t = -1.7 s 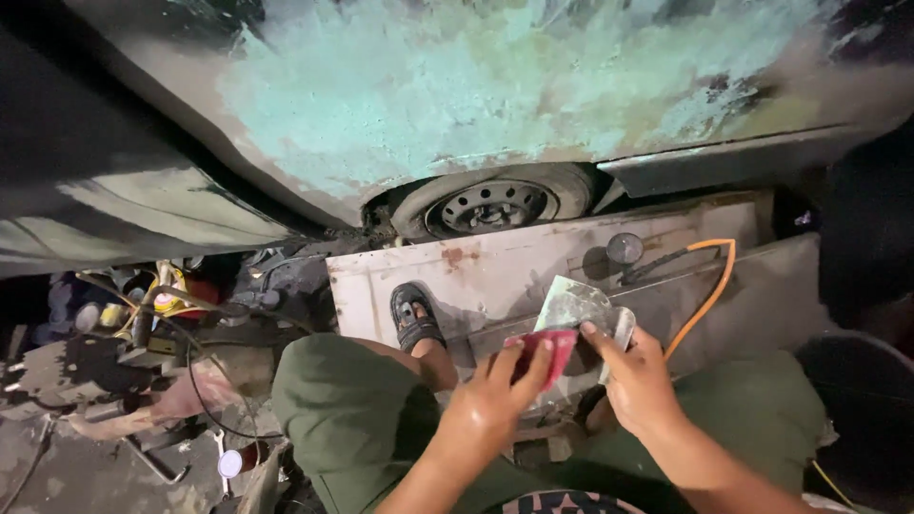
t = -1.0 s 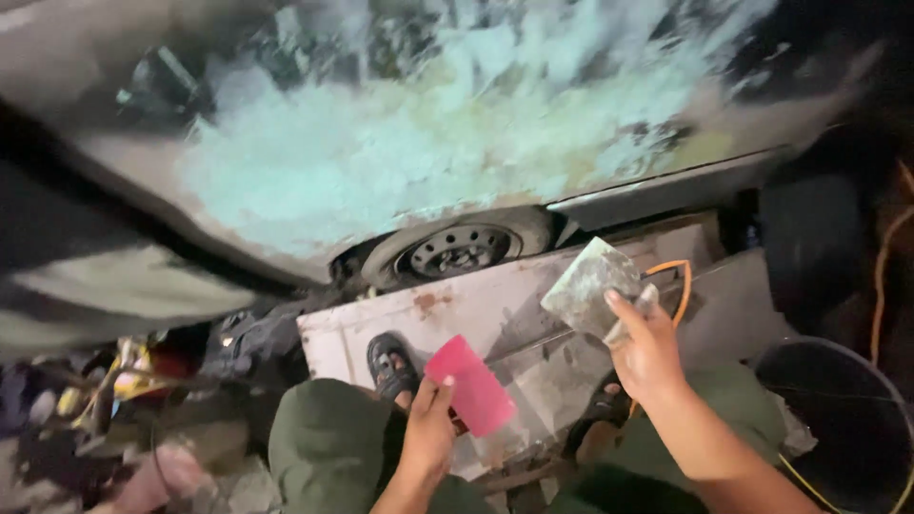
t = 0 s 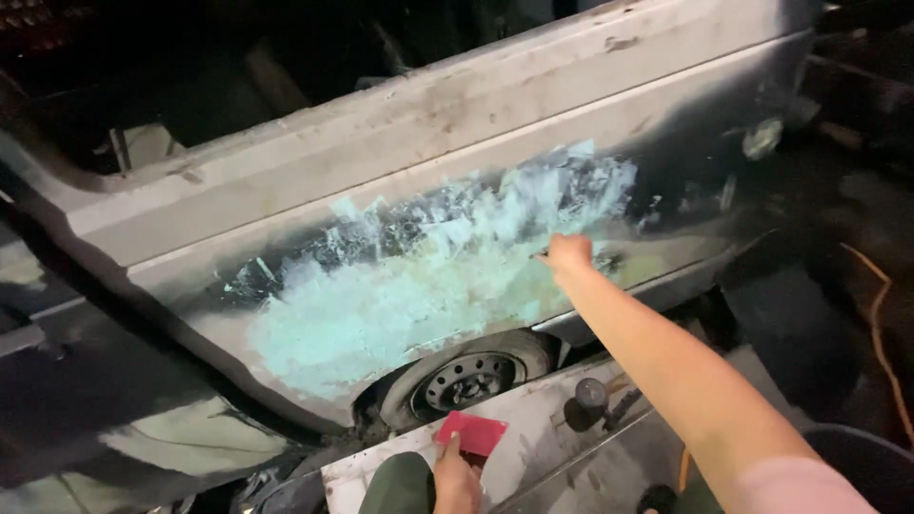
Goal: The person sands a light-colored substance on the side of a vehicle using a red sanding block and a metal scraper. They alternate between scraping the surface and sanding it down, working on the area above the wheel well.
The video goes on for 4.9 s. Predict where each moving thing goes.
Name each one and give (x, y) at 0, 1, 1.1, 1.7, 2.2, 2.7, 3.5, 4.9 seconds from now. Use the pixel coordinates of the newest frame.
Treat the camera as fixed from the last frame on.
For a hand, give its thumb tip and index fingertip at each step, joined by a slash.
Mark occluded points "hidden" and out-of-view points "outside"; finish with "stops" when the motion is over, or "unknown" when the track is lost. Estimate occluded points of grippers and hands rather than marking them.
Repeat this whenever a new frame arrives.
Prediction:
red plastic spreader card: (473, 433) (438, 365) (442, 355) (497, 277) (487, 256) (473, 458) (479, 450) (492, 218)
metal scraper: (544, 256) (564, 262) (561, 281) (609, 414) (590, 418) (512, 291) (508, 269) (589, 437)
left hand: (453, 434)/(459, 431) (417, 365)/(421, 362) (420, 355)/(420, 353) (482, 297)/(483, 286) (475, 266)/(480, 276) (457, 456)/(459, 452) (461, 452)/(462, 447) (485, 232)/(487, 237)
right hand: (554, 258)/(561, 259) (570, 292)/(550, 255) (564, 308)/(546, 276) (615, 449)/(604, 411) (589, 424)/(593, 428) (519, 296)/(518, 299) (518, 297)/(495, 272) (589, 453)/(588, 452)

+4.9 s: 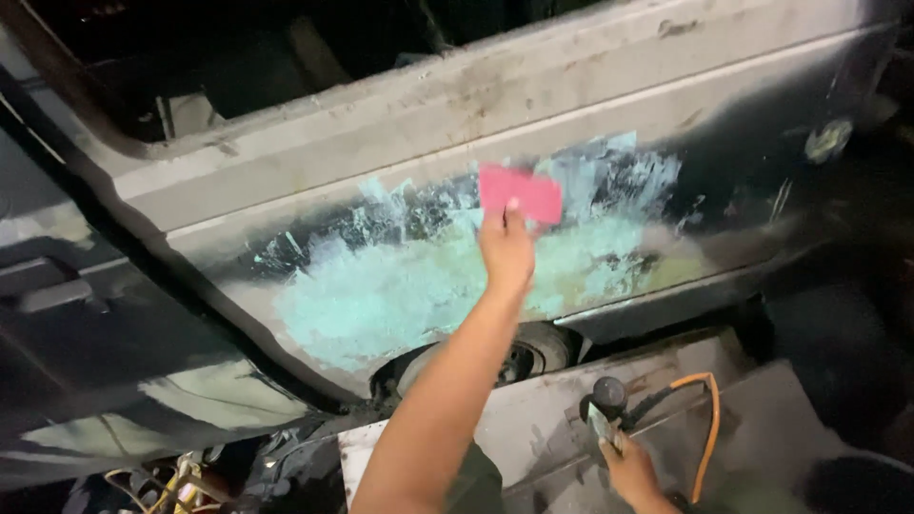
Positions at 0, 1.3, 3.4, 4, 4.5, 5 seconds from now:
red plastic spreader card: (520, 196) (498, 416) (324, 274) (339, 304) (388, 393) (347, 306)
metal scraper: (603, 427) (522, 238) (544, 395) (555, 419) (566, 430) (575, 445)
left hand: (512, 209)/(513, 215) (483, 418)/(488, 414) (318, 285)/(335, 293) (343, 327)/(340, 296) (381, 385)/(388, 400) (335, 309)/(351, 304)
right hand: (602, 442)/(601, 442) (529, 266)/(512, 232) (554, 397)/(569, 417) (563, 414)/(563, 422) (575, 432)/(575, 432) (581, 453)/(589, 478)

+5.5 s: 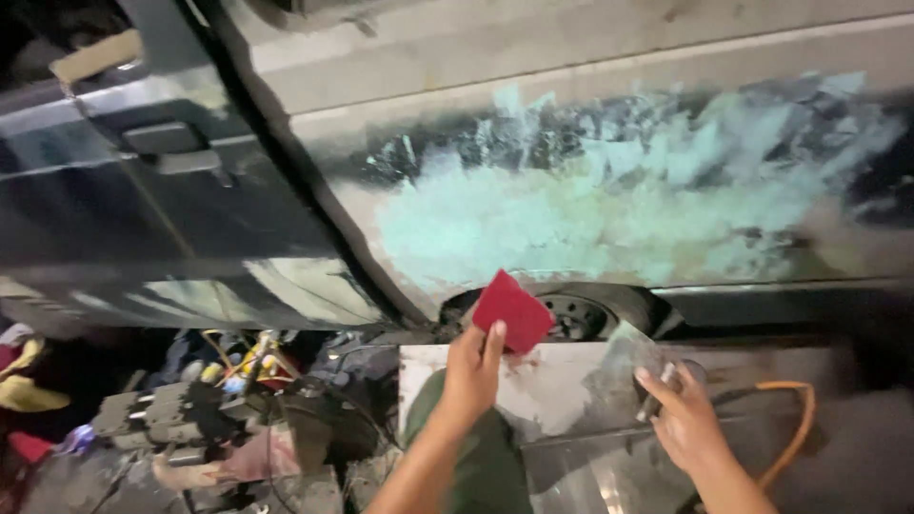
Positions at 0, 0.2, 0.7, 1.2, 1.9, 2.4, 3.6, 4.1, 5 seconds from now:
red plastic spreader card: (513, 313) (565, 363) (566, 423) (510, 364) (533, 416) (510, 337) (536, 361) (579, 385) (543, 356)
metal scraper: (628, 368) (622, 369) (629, 357) (638, 404) (651, 388) (605, 379) (608, 392) (624, 372) (616, 443)
left hand: (499, 327)/(508, 333) (556, 381)/(554, 382) (547, 415)/(553, 434) (486, 369)/(507, 371) (525, 413)/(518, 430) (488, 339)/(505, 333) (520, 359)/(531, 360) (559, 407)/(570, 392) (530, 373)/(532, 373)
right hand: (638, 383)/(652, 371) (637, 368)/(651, 360) (645, 363)/(656, 345) (654, 430)/(631, 406) (678, 398)/(681, 399) (634, 401)/(609, 370) (625, 400)/(610, 383) (631, 367)/(639, 369) (623, 430)/(630, 434)

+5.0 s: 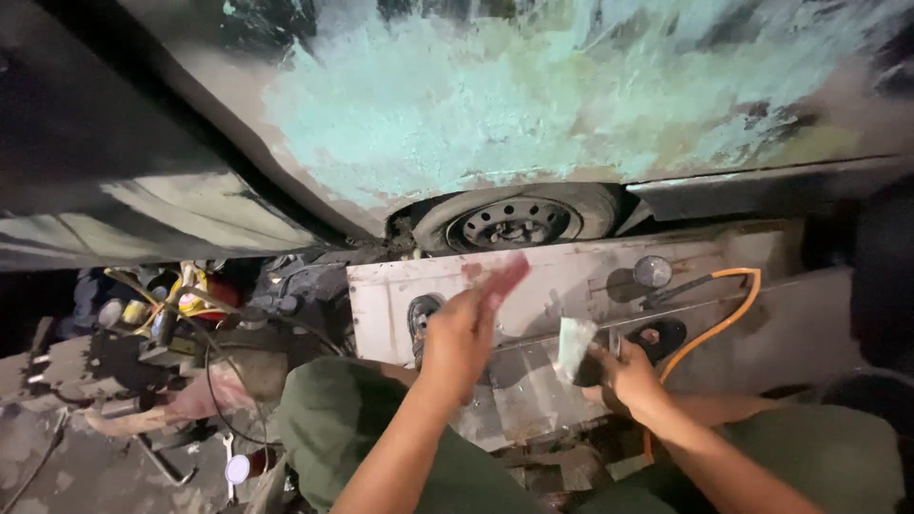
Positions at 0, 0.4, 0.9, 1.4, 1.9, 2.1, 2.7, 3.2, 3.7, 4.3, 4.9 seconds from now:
red plastic spreader card: (504, 281) (526, 312) (495, 291) (539, 305) (525, 328) (515, 313) (537, 332) (501, 319) (548, 354) (532, 385) (517, 365)
metal scraper: (581, 353) (613, 265) (570, 330) (581, 292) (547, 315) (569, 315) (611, 304) (575, 336) (611, 340) (613, 326) (581, 390)
left hand: (489, 303)/(492, 302) (498, 335)/(497, 331) (485, 287)/(491, 294) (513, 329)/(524, 315) (501, 312)/(508, 328) (494, 308)/(497, 326) (491, 360)/(516, 327) (481, 319)/(501, 325) (506, 378)/(541, 347) (514, 390)/(536, 385) (501, 372)/(515, 355)
right hand: (589, 341)/(595, 342) (621, 259)/(632, 258) (590, 345)/(576, 323) (577, 287)/(590, 284) (586, 347)/(560, 314) (599, 333)/(580, 320) (631, 316)/(634, 299) (604, 369)/(592, 350) (635, 355)/(634, 337) (630, 312)/(626, 285) (587, 399)/(577, 372)

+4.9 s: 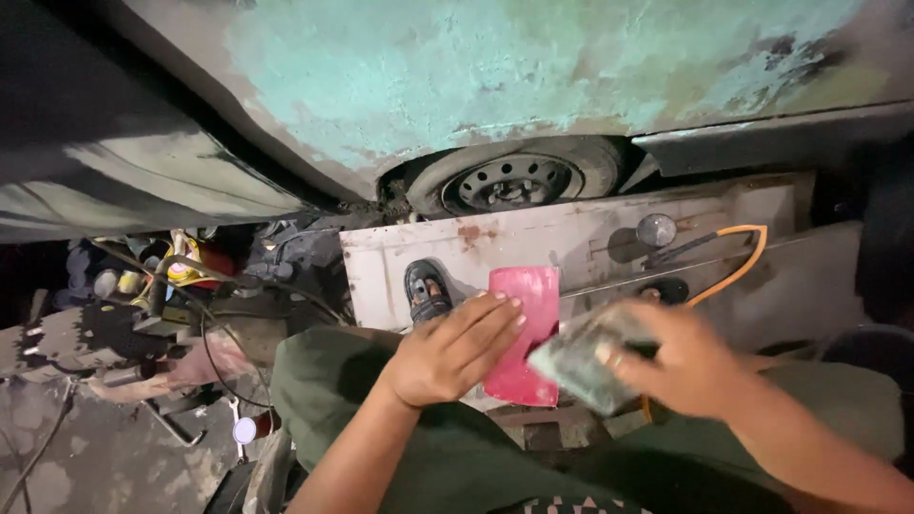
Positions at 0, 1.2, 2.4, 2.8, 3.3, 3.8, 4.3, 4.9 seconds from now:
red plastic spreader card: (524, 334) (531, 303) (528, 308) (554, 328) (550, 351) (503, 315) (548, 350) (524, 309)
metal scraper: (591, 357) (639, 358) (646, 346) (608, 326) (649, 283) (579, 371) (633, 287) (592, 328)
left hand: (507, 342)/(522, 324) (505, 310)/(541, 294) (519, 309)/(502, 330) (538, 347)/(532, 354) (534, 343)/(513, 368) (485, 312)/(477, 342) (503, 360)/(524, 360) (501, 313)/(517, 315)
right hand: (598, 367)/(587, 338) (657, 344)/(661, 328) (667, 355)/(675, 338) (624, 356)/(622, 325) (671, 296)/(679, 270) (611, 393)/(585, 371) (652, 302)/(655, 291) (602, 340)/(593, 324)

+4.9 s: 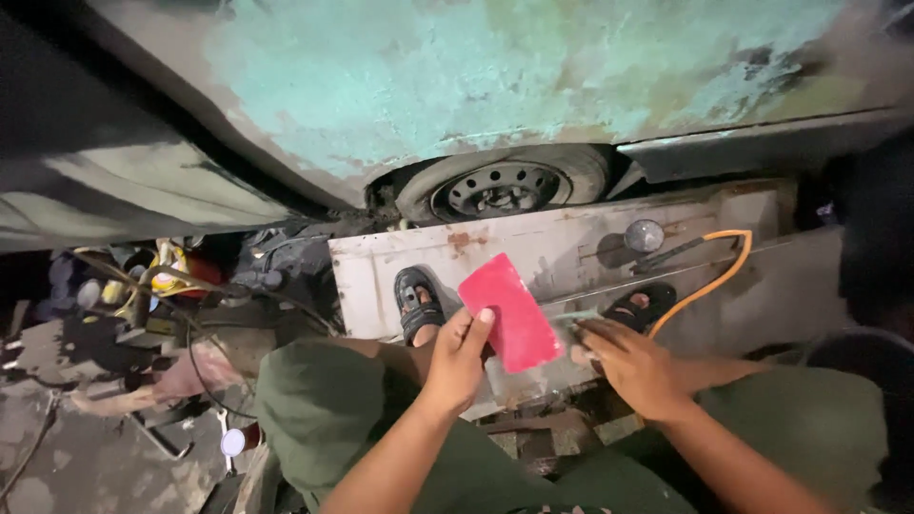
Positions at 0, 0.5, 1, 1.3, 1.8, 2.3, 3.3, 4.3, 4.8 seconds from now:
red plastic spreader card: (511, 313) (532, 326) (519, 328) (499, 300) (526, 338) (490, 322) (540, 339) (517, 339) (467, 308)
metal scraper: (578, 330) (589, 299) (561, 320) (594, 315) (598, 269) (550, 343) (578, 345) (544, 332) (586, 350)
left hand: (488, 317)/(505, 318) (517, 333)/(526, 323) (492, 319)/(502, 330) (488, 314)/(486, 330) (516, 343)/(512, 349) (472, 305)/(486, 315) (517, 348)/(514, 351) (493, 324)/(507, 321) (450, 317)/(460, 303)
right hand: (589, 342)/(579, 326) (597, 301)/(610, 286) (577, 332)/(566, 314) (601, 319)/(610, 308) (611, 279)/(621, 267) (579, 371)/(557, 349) (596, 337)/(600, 334) (575, 368)/(556, 339) (601, 366)/(595, 344)

